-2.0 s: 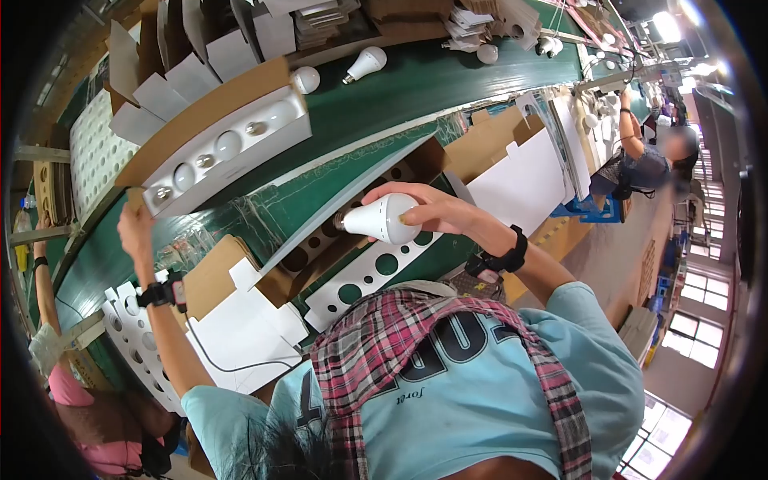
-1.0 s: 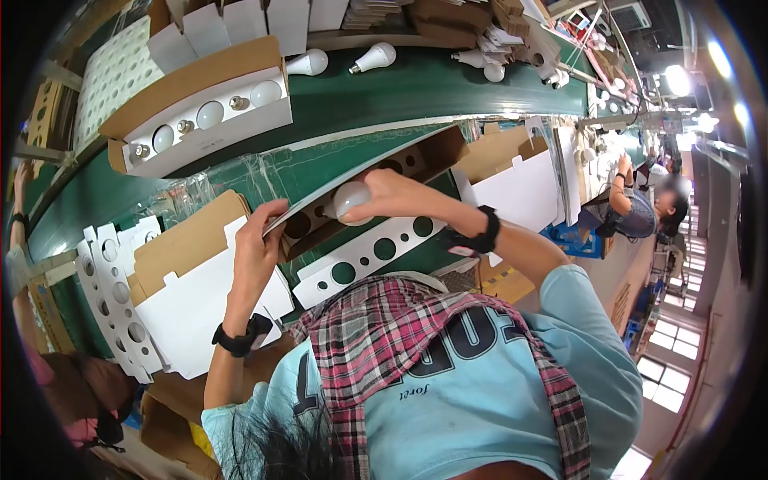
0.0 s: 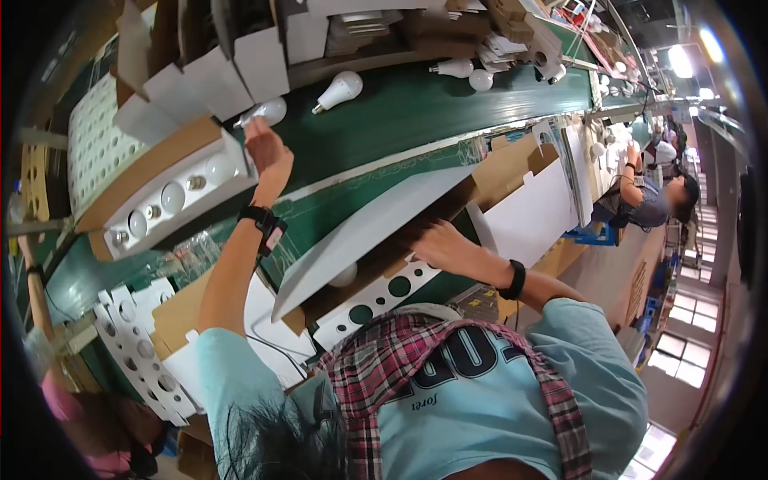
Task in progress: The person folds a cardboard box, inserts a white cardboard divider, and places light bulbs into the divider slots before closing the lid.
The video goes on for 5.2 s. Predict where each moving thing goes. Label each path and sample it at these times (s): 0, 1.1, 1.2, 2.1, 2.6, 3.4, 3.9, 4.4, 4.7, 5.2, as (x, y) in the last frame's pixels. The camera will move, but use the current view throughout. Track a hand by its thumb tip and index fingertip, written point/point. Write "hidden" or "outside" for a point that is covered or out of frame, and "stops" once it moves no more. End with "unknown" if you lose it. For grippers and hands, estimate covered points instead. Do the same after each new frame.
long white cardboard box: (378, 246) (391, 225) stops
white light bulb: (266, 113) (503, 238) (509, 235) (420, 219) (414, 212) stops
white light bulb: (340, 91) (340, 91) (340, 91) (289, 106) (361, 144) (495, 211) (450, 192) stops
white light bulb: (454, 68) (454, 68) (454, 68) (454, 68) (454, 68) (454, 68) (454, 68) (454, 68) (454, 68) (337, 102)
white light bulb: (481, 80) (481, 80) (481, 80) (481, 80) (481, 80) (481, 80) (481, 80) (481, 80) (481, 80) (416, 91)
left hand: (278, 145)/(261, 116) (434, 255)/(451, 204) (431, 192)/(431, 152) (292, 119)/(275, 98) (339, 183)/(355, 114) (357, 257)/(368, 246) (360, 261)/(368, 254) (308, 144)/(315, 127) (326, 116)/(332, 87) (309, 137)/(301, 127)
right hand: (416, 261)/(410, 242) (492, 271)/(467, 204) (517, 253)/(484, 207) (414, 219)/(407, 206) (445, 230)/(447, 190) (494, 233)/(506, 196) (445, 204)/(457, 186) (472, 95)/(461, 82) (413, 100)/(396, 77) (434, 105)/(430, 91)

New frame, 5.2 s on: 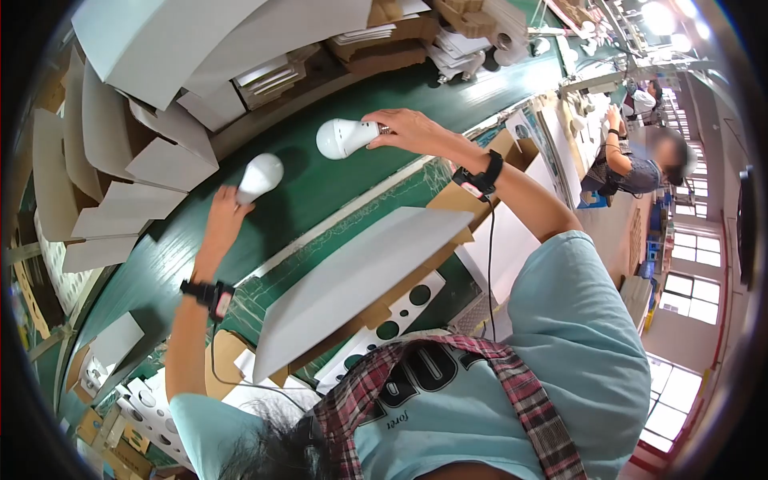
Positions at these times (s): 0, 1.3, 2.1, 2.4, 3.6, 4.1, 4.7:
white light bulb: (259, 176) (230, 405) (426, 376) (453, 379) (467, 462) (375, 458) (369, 457)
white light bulb: (346, 137) (332, 292) stops
white light bulb: hidden (430, 145) (430, 145) (430, 145) (430, 145) (361, 100) (411, 128)
white cardboard divider with holes: (384, 330) (384, 330) (363, 320) (368, 319) (400, 318) (205, 183) (307, 224)
left hand: (248, 206)/(238, 197) (247, 398)/(240, 391) (349, 374)/(325, 360) (351, 377)/(332, 362) (389, 470)/(377, 442) (277, 459)/(269, 441) (291, 454)/(269, 437)
right hand: (372, 143)/(367, 123) (333, 290)/(344, 276) (435, 380)/(423, 357) (459, 384)/(450, 361) (452, 423)/(421, 426) (373, 116)/(360, 105) (401, 151)/(399, 109)

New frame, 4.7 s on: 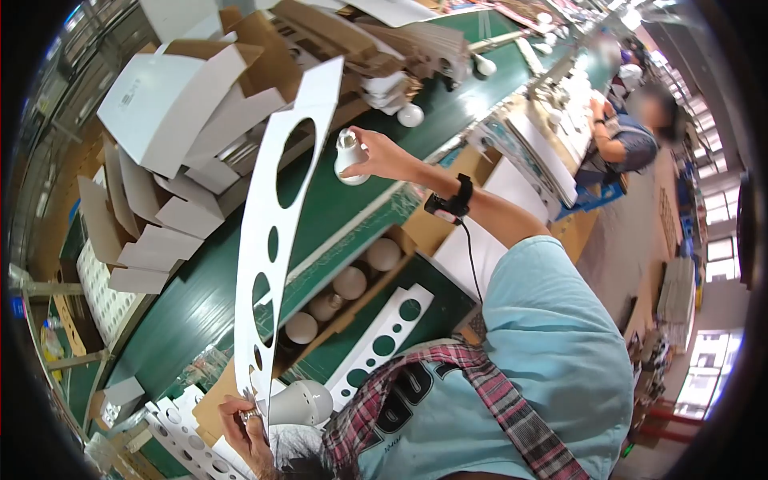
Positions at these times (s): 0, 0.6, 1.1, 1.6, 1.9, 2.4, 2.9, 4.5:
long white cardboard box: (342, 294) (342, 294) (342, 294) (342, 294) (342, 294) (342, 294) (342, 294) (278, 304)
white light bulb: (301, 328) (301, 328) (301, 328) (301, 328) (301, 328) (301, 328) (301, 328) (253, 343)
white light bulb: (349, 283) (349, 283) (349, 283) (349, 283) hidden hidden hidden (300, 306)
white light bulb: (383, 254) (383, 254) (383, 254) (383, 254) hidden hidden hidden (347, 259)
white light bulb: (298, 404) (348, 398) (343, 386) (303, 368) (274, 337) (271, 334) hidden (235, 353)
white light bulb: (325, 305) (325, 305) (325, 305) hidden hidden hidden hidden (278, 325)
white light bulb: (350, 158) (414, 316) (416, 318) (419, 311) (372, 266) (362, 260) (355, 267) (329, 270)
white cardboard divider with holes: (276, 234) (390, 340) (388, 341) (369, 332) (328, 291) (323, 291) (318, 288) (288, 303)
left hand: (253, 415)/(245, 407) (360, 407)/(352, 406) (359, 396)/(352, 395) (324, 403)/(314, 401) (285, 364)/(278, 362) (285, 357)/(277, 354) (280, 353)/(275, 351) (245, 384)/(246, 375)
right hand: (348, 177)/(342, 148) (411, 329)/(409, 306) (436, 336)/(429, 319) (431, 322)/(431, 313) (379, 282)/(376, 270) (368, 275)/(361, 266) (358, 281)/(358, 275) (357, 294)/(347, 297)

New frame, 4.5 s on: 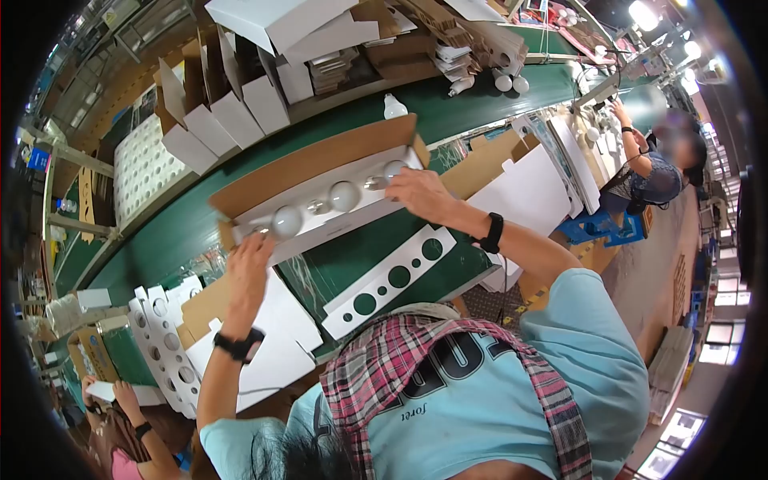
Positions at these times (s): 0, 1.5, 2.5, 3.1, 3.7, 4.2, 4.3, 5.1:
long white cardboard box: (322, 192) (181, 195) (153, 223) stops
long white cardboard box: (278, 19) (297, 34) (353, 228) (345, 223) (331, 234) (343, 233) (341, 232) (357, 231)
white light bulb: (286, 221) hidden (138, 249) (138, 249) (138, 249) (138, 249) (138, 249) hidden
white light bulb: (343, 196) hidden (157, 226) (157, 226) (157, 226) (157, 226) (157, 226) hidden
white light bulb: (395, 172) (214, 177) (180, 201) (180, 201) (180, 201) (180, 201) (180, 201) hidden
white light bulb: (260, 233) hidden (130, 261) (130, 261) (130, 261) (130, 261) (130, 261) hidden
white light bulb: (317, 208) hidden (146, 239) (146, 239) (146, 239) (146, 239) (146, 239) hidden
white light bulb: (373, 184) (202, 193) (168, 214) (168, 214) (168, 214) (168, 214) (168, 214) hidden
white light bulb: (395, 109) (395, 109) (395, 109) (244, 171) (344, 238) (323, 246) (325, 246) (331, 241)
white light bulb: (460, 102) (460, 102) (460, 102) (460, 102) (460, 102) (460, 102) (460, 102) (294, 156)
white cardboard divider with holes: (326, 204) (186, 198) (149, 229) stops
left hand: (262, 255)/(268, 245) (186, 190)/(184, 180) (260, 209)/(256, 185) (229, 209)/(226, 196) (254, 249)/(236, 224) (273, 251)/(274, 234) (272, 251)/(275, 236) (302, 155)/(293, 158)
right hand: (398, 196)/(388, 197) outside (435, 218)/(421, 210) (397, 204)/(381, 195) (355, 262)/(343, 220) (316, 256)/(338, 247) (323, 262)/(344, 250) (366, 234)/(371, 212)

